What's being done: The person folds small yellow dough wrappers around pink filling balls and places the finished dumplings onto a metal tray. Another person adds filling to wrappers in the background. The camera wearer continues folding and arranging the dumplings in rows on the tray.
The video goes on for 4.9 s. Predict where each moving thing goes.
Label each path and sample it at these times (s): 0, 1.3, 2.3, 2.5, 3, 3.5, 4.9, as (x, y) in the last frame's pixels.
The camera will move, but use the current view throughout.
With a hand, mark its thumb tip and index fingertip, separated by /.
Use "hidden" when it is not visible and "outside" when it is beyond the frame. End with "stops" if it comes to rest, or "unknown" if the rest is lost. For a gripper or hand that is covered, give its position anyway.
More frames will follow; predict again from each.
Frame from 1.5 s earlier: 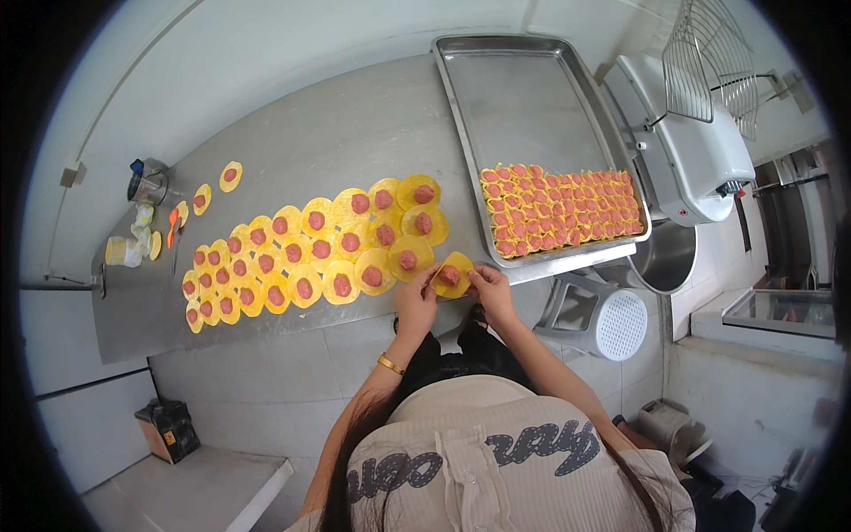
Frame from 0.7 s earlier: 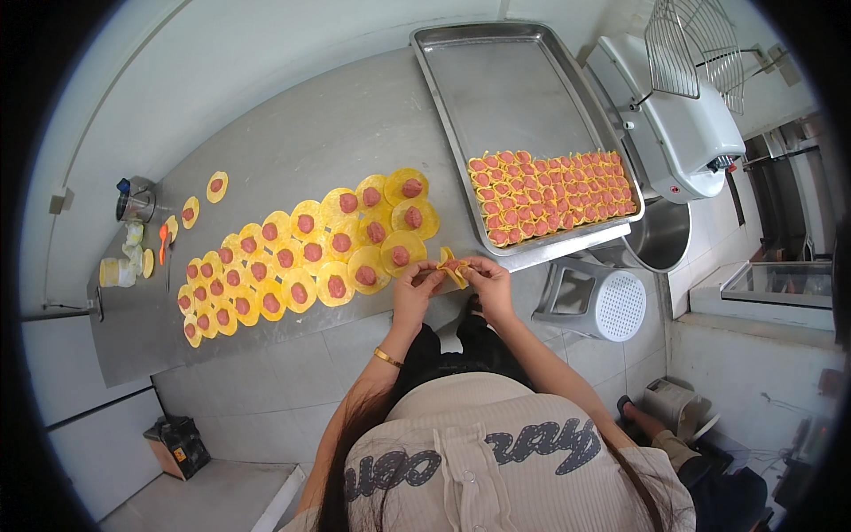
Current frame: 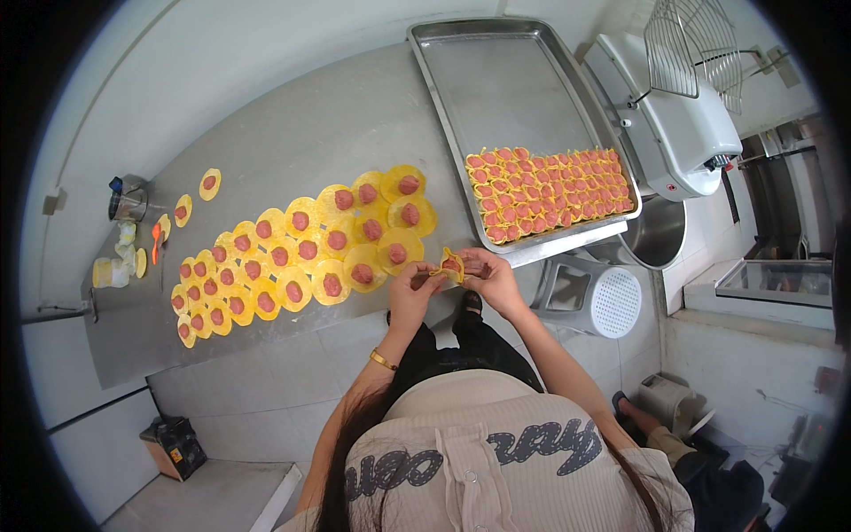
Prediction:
left hand: (441, 278)/(437, 269) (456, 287)/(449, 272) (450, 283)/(444, 266) (450, 278)/(445, 263) (451, 277)/(448, 262) (455, 283)/(447, 265) (452, 272)/(446, 257)

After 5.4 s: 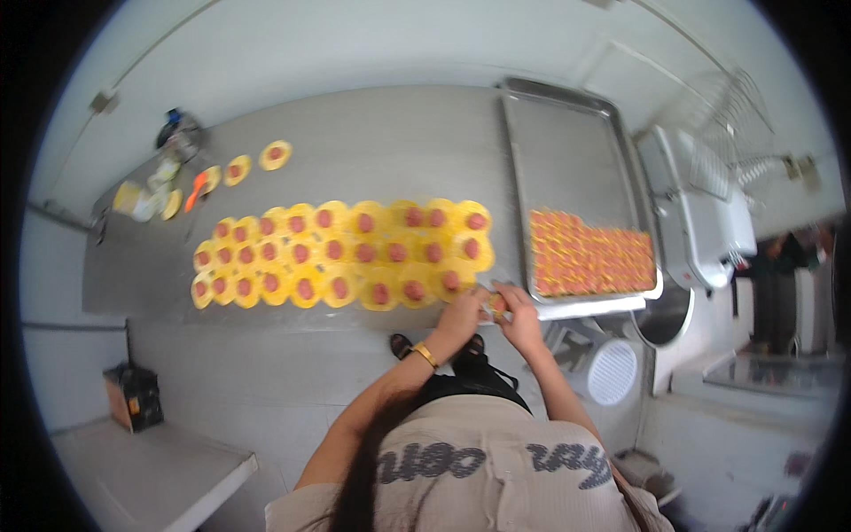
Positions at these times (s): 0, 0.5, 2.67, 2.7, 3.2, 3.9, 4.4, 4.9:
yellow dumpling wrapper with pink filling: (496, 303) (502, 308) (569, 228) (569, 228) (574, 223) (586, 220) stops
yellow dumpling wrapper with pink filling: (223, 230) (223, 230) (425, 324) (430, 324) (478, 303) (481, 290) (489, 302) (489, 304)
left hand: (487, 315)/(485, 298) (222, 247)/(222, 244) (389, 313)/(397, 298) (394, 315)/(403, 299) (449, 296)/(456, 280) (458, 287)/(466, 271) (472, 305)/(480, 291) (478, 305)/(482, 296)
right hand: (499, 317)/(496, 288) (506, 317)/(498, 298) (577, 229)/(561, 221) (577, 229)/(562, 222) (580, 223)/(565, 217) (518, 285)/(503, 283) (503, 302)/(497, 298) (494, 313)/(493, 300)

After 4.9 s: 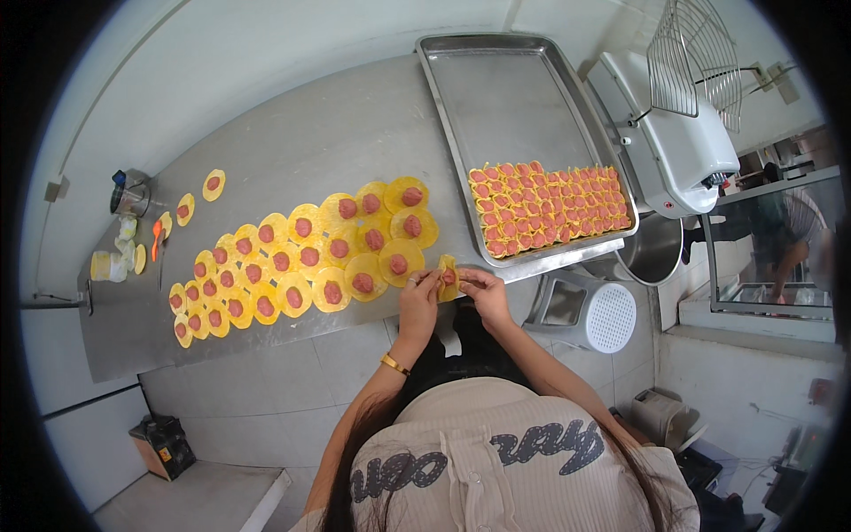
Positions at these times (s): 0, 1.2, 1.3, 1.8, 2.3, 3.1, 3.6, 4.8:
left hand: (436, 282)/(439, 271) (441, 289)/(435, 284) (446, 292)/(439, 287) (445, 296)/(440, 275) (454, 294)/(438, 283) stops

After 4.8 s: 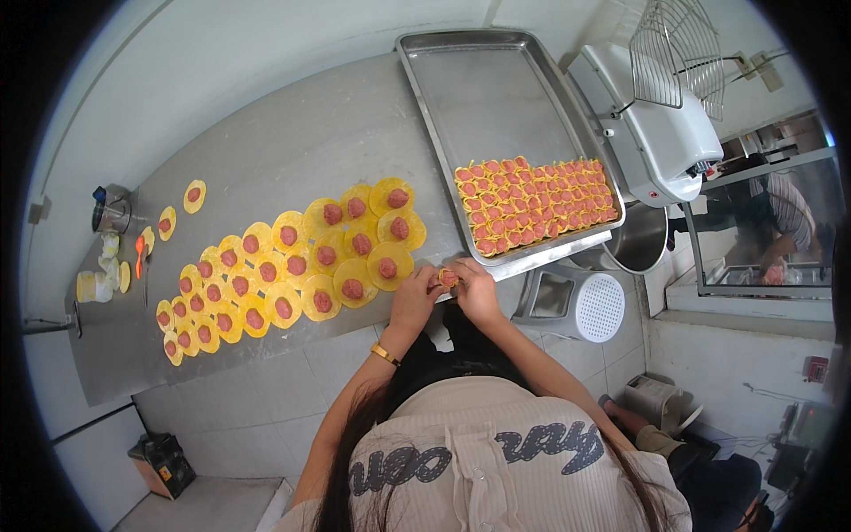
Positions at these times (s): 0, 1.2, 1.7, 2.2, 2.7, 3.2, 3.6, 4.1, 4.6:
yellow dumpling wrapper with pink filling: (447, 277) (445, 278) (445, 278) (447, 279) (445, 277) (443, 282) (445, 273) (445, 272) (539, 155)
left hand: (443, 290)/(435, 276) (438, 290)/(433, 272) (441, 289)/(431, 279) (439, 289)/(436, 271) (429, 270)/(439, 269) (429, 270)/(442, 263) (429, 261)/(445, 253) (431, 260)/(451, 253) (386, 269)/(407, 256)
right hand: (456, 284)/(449, 262) (456, 293)/(454, 269) (455, 281)/(445, 266) (452, 287)/(447, 263) (448, 289)/(440, 266) (446, 290)/(437, 269) (447, 285)/(442, 258) (448, 282)/(439, 259) (534, 165)/(529, 148)

